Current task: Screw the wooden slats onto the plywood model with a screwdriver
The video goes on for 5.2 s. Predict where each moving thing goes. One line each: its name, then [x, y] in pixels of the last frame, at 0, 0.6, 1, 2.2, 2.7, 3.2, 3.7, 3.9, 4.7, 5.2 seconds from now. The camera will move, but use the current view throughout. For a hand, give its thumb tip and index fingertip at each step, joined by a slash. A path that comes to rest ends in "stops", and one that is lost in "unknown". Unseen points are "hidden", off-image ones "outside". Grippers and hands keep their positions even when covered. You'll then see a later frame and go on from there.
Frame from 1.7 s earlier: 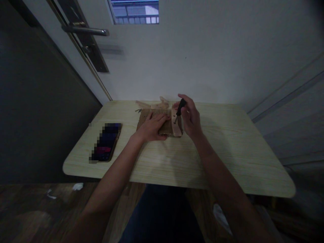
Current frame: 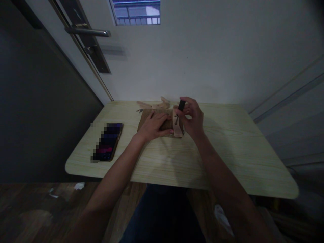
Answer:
right hand: [176, 111]/[179, 100] [180, 112]/[177, 97] [175, 111]/[178, 98] [172, 114]/[178, 98] [178, 110]/[184, 101] [186, 108]/[180, 95] [177, 110]/[182, 97] [179, 111]/[179, 100] [179, 110]/[185, 98] [181, 108]/[184, 99]

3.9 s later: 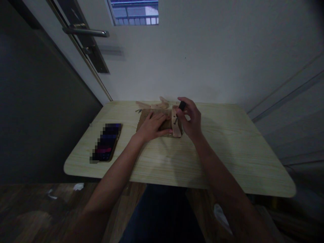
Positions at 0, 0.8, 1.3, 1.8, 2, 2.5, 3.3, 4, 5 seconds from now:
right hand: [177, 111]/[177, 100] [177, 110]/[183, 98] [180, 108]/[182, 99] [184, 110]/[181, 101] [182, 109]/[181, 100] [179, 110]/[179, 101] [178, 111]/[178, 99] [182, 109]/[177, 97] [178, 110]/[177, 101]

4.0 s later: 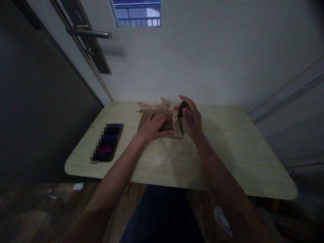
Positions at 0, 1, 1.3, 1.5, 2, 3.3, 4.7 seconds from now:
right hand: [183, 110]/[179, 98] [179, 111]/[178, 101] [178, 111]/[179, 103] [183, 110]/[180, 100] [178, 112]/[179, 100] [182, 112]/[180, 100] [178, 111]/[187, 101]

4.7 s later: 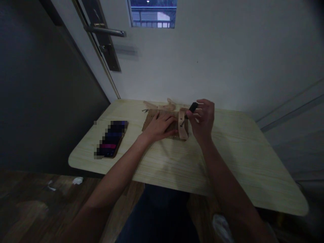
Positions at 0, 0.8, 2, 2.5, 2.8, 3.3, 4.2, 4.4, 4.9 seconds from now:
right hand: [186, 112]/[196, 102] [188, 113]/[190, 99] [186, 112]/[193, 101] [186, 112]/[193, 104] stops

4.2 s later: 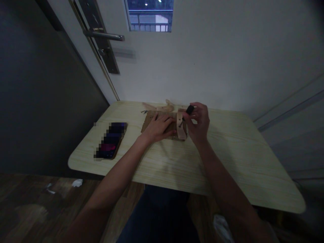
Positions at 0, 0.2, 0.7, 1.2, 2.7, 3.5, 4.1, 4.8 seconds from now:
black-handled screwdriver: [188, 113] [189, 113] [190, 113] [187, 112] [186, 112] [188, 112] [189, 111] [197, 112]
right hand: [183, 114]/[189, 105] [184, 114]/[188, 105] [184, 114]/[190, 104] [191, 114]/[187, 101] [190, 114]/[186, 100] [181, 113]/[187, 104] [185, 114]/[189, 101] [193, 112]/[192, 103]

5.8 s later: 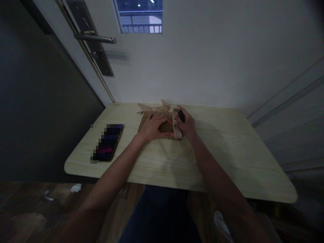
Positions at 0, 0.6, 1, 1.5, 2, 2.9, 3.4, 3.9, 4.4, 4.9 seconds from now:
black-handled screwdriver: [181, 116] [182, 117] [192, 112] [188, 111] [184, 111] [183, 113] [182, 113] [181, 113] [182, 113] [182, 111]
left hand: [174, 136]/[171, 126] [176, 137]/[177, 130] [176, 137]/[174, 131] stops
right hand: [175, 114]/[176, 107] [177, 116]/[177, 107] [189, 108]/[186, 111] [191, 107]/[189, 107] [184, 109]/[182, 111] [186, 111]/[179, 112] [186, 113]/[179, 112] [186, 112]/[178, 105] [177, 112]/[179, 105] [180, 112]/[181, 102]

